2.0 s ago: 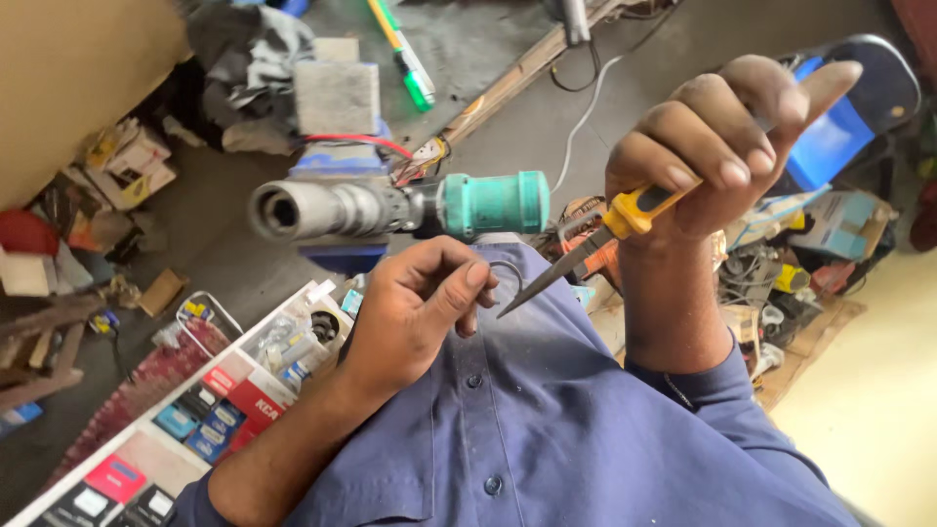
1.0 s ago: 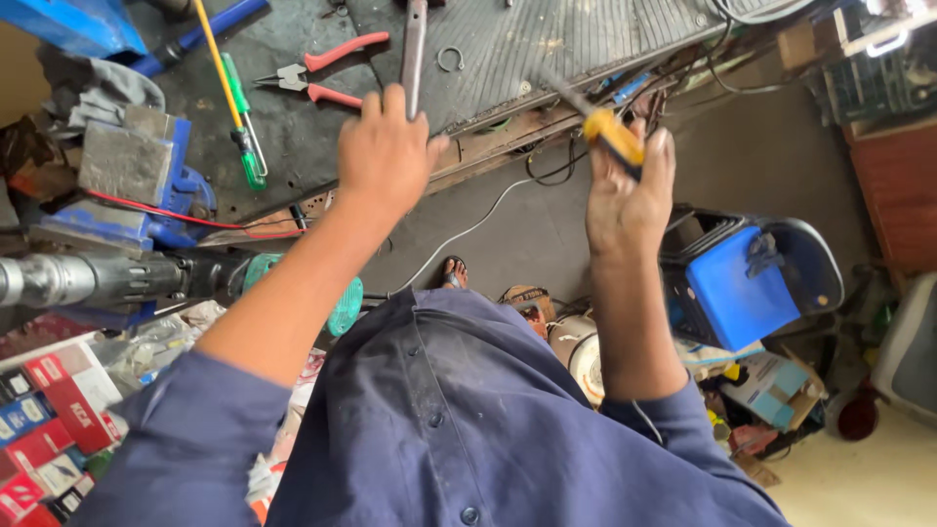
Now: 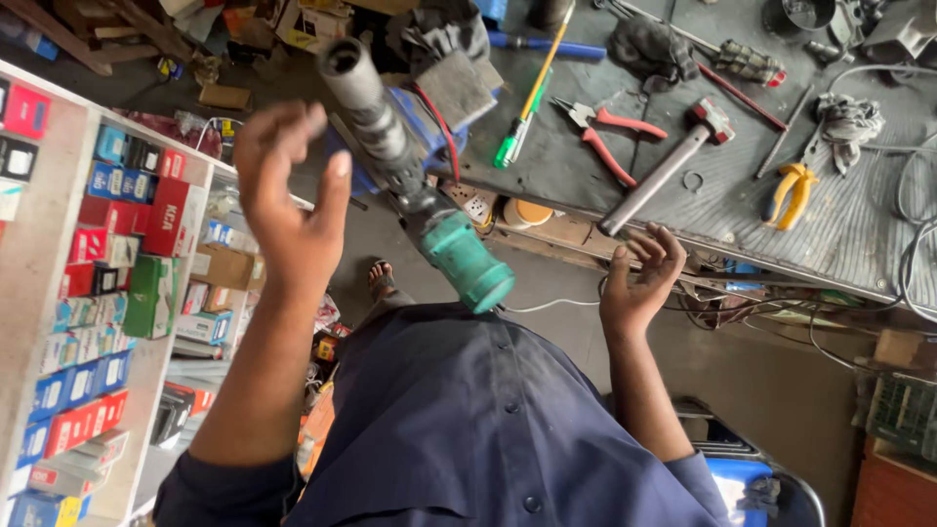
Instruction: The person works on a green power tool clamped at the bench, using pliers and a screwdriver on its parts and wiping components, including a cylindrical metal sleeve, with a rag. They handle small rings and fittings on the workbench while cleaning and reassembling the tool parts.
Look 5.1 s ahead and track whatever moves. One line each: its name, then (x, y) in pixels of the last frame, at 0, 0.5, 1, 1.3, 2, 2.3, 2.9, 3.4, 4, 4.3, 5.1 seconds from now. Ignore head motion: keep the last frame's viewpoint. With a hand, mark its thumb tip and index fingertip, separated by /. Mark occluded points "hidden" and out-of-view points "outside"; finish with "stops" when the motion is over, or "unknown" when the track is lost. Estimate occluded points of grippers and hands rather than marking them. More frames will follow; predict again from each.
cylindrical metal sleeve: (350, 73) (366, 59) (308, 103) (359, 214) (673, 306) (682, 199) (732, 179) (724, 177) stops
black coil spring: hidden hidden (350, 142) (392, 243) (659, 334) (738, 291) (726, 196) (739, 199) stops
small dark grey rag: (651, 48) (651, 48) (651, 48) hidden hidden hidden hidden hidden (659, 214) (520, 281) (259, 224)
left hand: (345, 156)/(321, 113) (369, 88)/(354, 6) (263, 104)/(318, 52) (326, 226)/(366, 163) (676, 318)/(687, 281) (680, 222)/(713, 178) (721, 194)/(786, 135) unknown
right hand: (622, 248)/(662, 226) (527, 226)/(568, 205) (389, 187)/(427, 156) (350, 240)/(403, 192) (669, 347)/(702, 327) (736, 300)/(777, 282) (727, 214)/(783, 172) (722, 229)/(766, 201) (656, 255)/(711, 219) (557, 299)/(588, 284) (345, 249)/(360, 234)

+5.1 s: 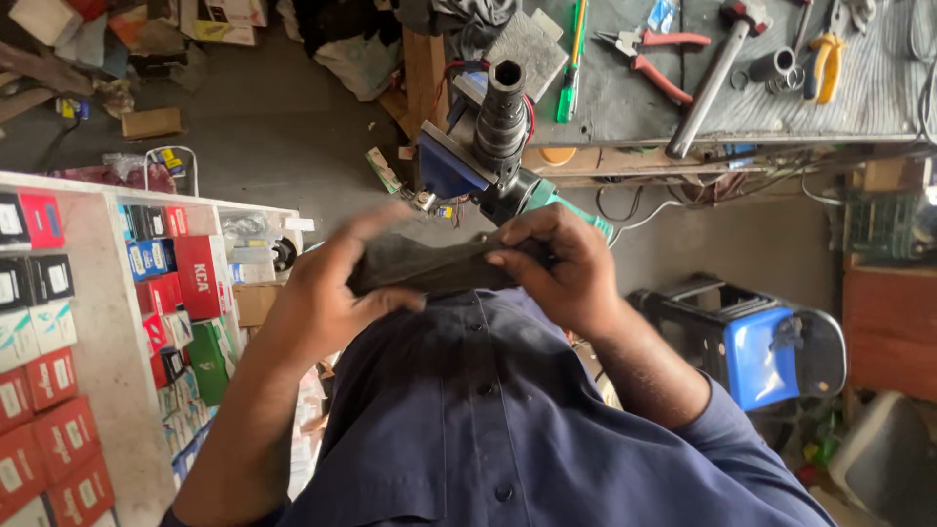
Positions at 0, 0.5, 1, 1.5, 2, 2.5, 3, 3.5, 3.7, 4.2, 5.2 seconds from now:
small dark grey rag: (432, 266) (493, 129) (469, 116) (465, 117) (471, 121) (486, 156) (454, 134) (474, 123) (483, 145) (457, 90) (658, 80)
left hand: (418, 296)/(394, 224) (437, 31)/(431, 19) (367, 89)/(361, 76) (400, 81)/(404, 63) (541, 201)/(449, 83) (548, 115)/(420, 25) (454, 138)/(557, 64) outside/(564, 89) (442, 102)/(471, 75) (380, 178)/(357, 154) (413, 24)/(510, 43)
right hand: (493, 259)/(513, 240) (535, 104)/(591, 63) (443, 114)/(448, 104) (433, 131)/(442, 128) (440, 131)/(460, 112) (487, 172)/(450, 170) (433, 159)/(433, 113) (433, 141)/(442, 115) (492, 184)/(468, 171) (420, 91)/(431, 100) (813, 28)/(815, 30)

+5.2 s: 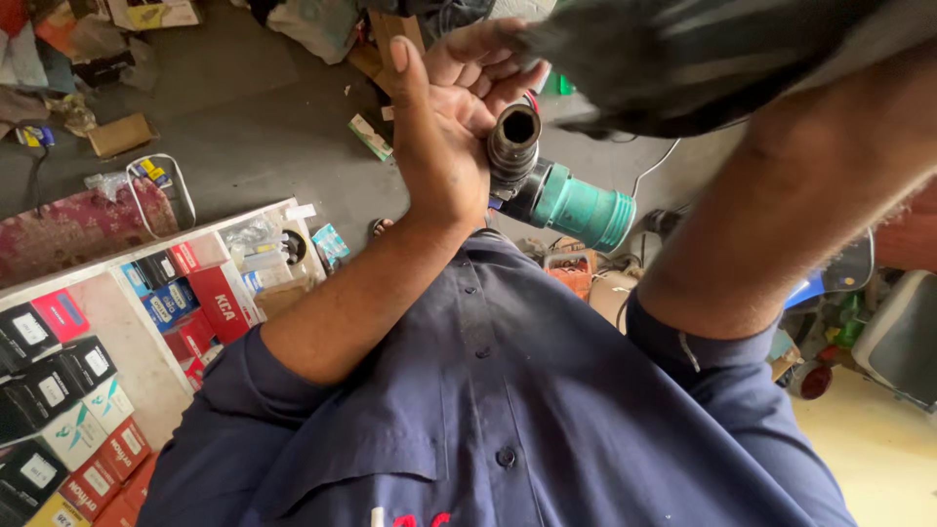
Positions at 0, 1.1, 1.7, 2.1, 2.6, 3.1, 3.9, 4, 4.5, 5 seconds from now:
small dark grey rag: (688, 62) (480, 173) (535, 113) (556, 93) (551, 65) (502, 145) (316, 235) (335, 215) (508, 94) (523, 100)
left hand: (393, 50)/(507, 44) (374, 158)/(361, 141) (562, 122)/(516, 111) (580, 138)/(539, 130) (588, 123)/(535, 137) (461, 183)/(463, 150) (279, 242)/(271, 219) (262, 202)/(255, 180) (523, 163)/(502, 133) (467, 158)/(495, 141)
right hand: outside (602, 177)/(599, 141) (563, 48)/(558, 44) (577, 16)/(582, 0) (676, 125)/(679, 124) (589, 151)/(577, 105) (429, 121)/(471, 140) (431, 119)/(470, 142) (430, 156)/(440, 125) (415, 150)/(430, 104)

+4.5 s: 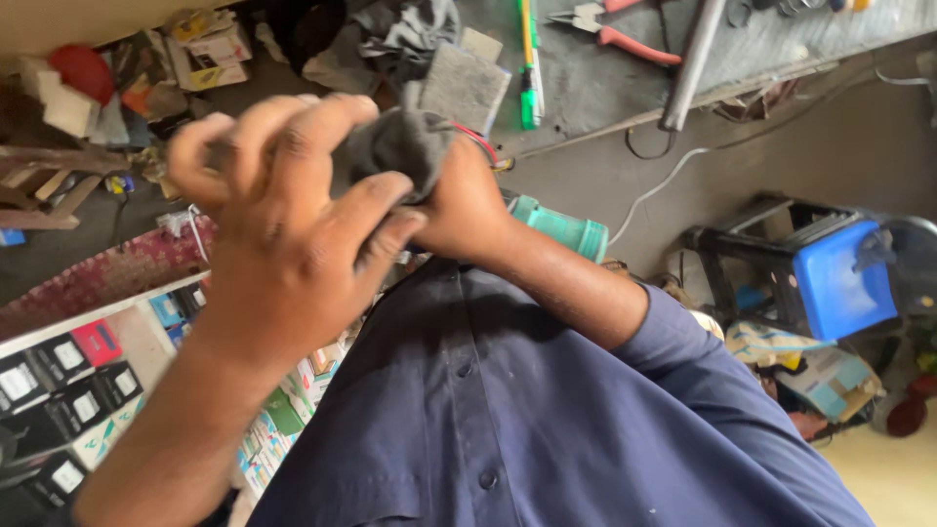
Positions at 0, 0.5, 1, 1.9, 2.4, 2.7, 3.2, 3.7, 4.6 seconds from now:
small dark grey rag: (398, 149) (414, 154) (393, 142) (405, 137) (377, 207) (378, 192) (380, 168) (379, 158) (377, 147)
green screwdriver with long yellow shaft: (529, 66) (529, 66) (529, 66) (534, 65) (691, 123) (462, 329) (311, 206) (380, 177) (130, 149)
left hand: (423, 209)/(395, 185) (361, 209)/(390, 192) (382, 192)/(400, 177) (423, 215)/(444, 203) (420, 237)/(378, 154) (444, 398)/(446, 218) (350, 218)/(363, 202) (402, 205)/(372, 145) (36, 196)/outside
right hand: (371, 200)/(378, 172) (353, 196)/(366, 154) (397, 225)/(396, 177) (527, 120)/(552, 93) (731, 149)/(834, 127) (448, 333)/(503, 312) (435, 215)/(447, 159) (372, 186)/(379, 152) (382, 196)/(361, 127)

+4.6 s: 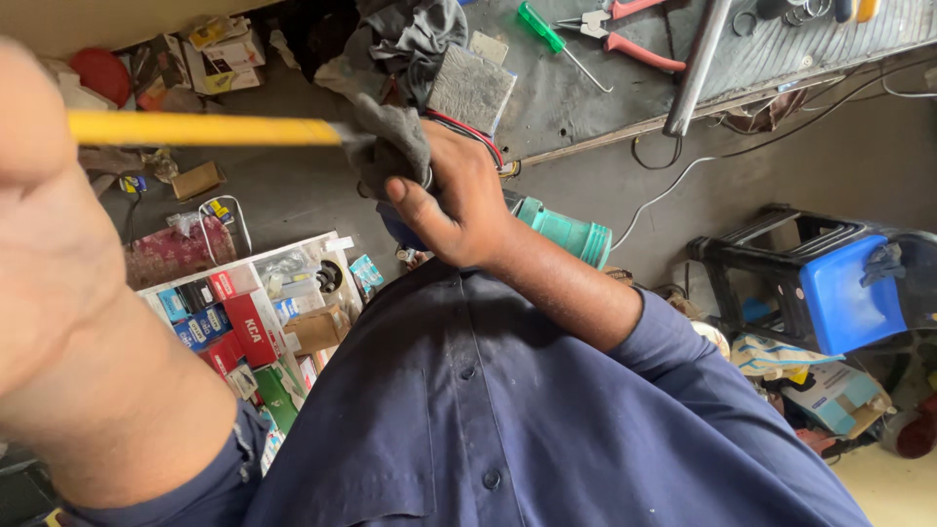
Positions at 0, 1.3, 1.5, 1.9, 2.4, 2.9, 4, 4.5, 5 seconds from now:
small dark grey rag: (389, 142) (417, 154) (406, 136) (419, 151) (243, 139) (301, 251) (405, 214) (413, 165) (500, 91)
green screwdriver with long yellow shaft: (176, 129) (342, 160) (285, 173) (351, 189) (74, 182) (145, 295) (190, 273) (198, 268) (425, 381)
left hand: (102, 162)/(60, 142) (188, 68)/(230, 168) (223, 137)/(232, 181) (398, 174)/(379, 172) (175, 141)/(153, 151) (209, 258)/(225, 251) (225, 232)/(212, 222) (123, 260)/(158, 249) (466, 301)/(424, 276)
right hand: (392, 188)/(375, 123) (359, 188)/(388, 164) (349, 199)/(395, 173) (387, 198)/(411, 177) (380, 224)/(426, 195) (540, 135)/(429, 101) (364, 192)/(388, 177) (398, 214)/(410, 152) (595, 61)/(594, 66)

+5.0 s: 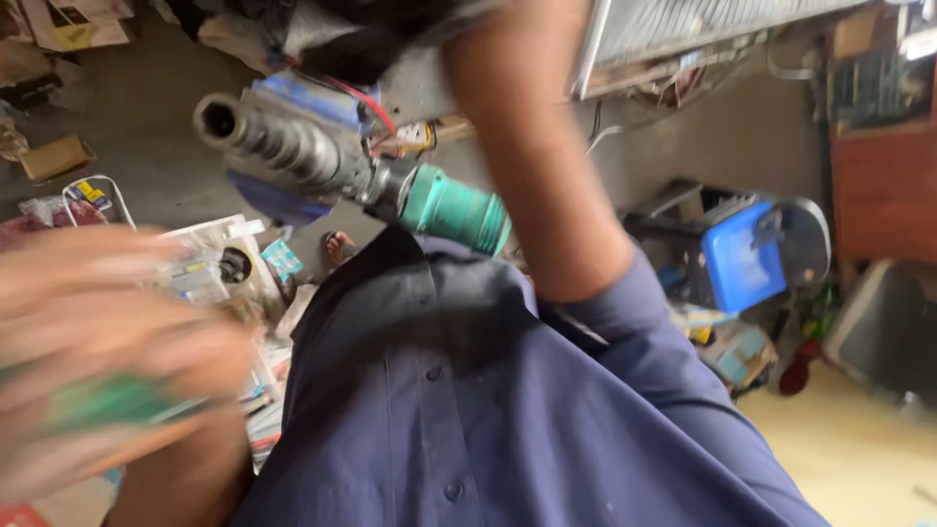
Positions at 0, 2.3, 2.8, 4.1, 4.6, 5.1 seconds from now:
small dark grey rag: (366, 32) outside outside hidden hidden hidden
green screwdriver with long yellow shaft: (117, 403) (425, 33) stops
large crumpled grey cloth: hidden hidden (652, 148) (700, 83) (638, 146) (577, 229)
right hand: outside (678, 54)/(573, 53) (660, 87)/(575, 62) (703, 42)/(694, 41) (654, 99)/(648, 94) (705, 172)/(641, 144)

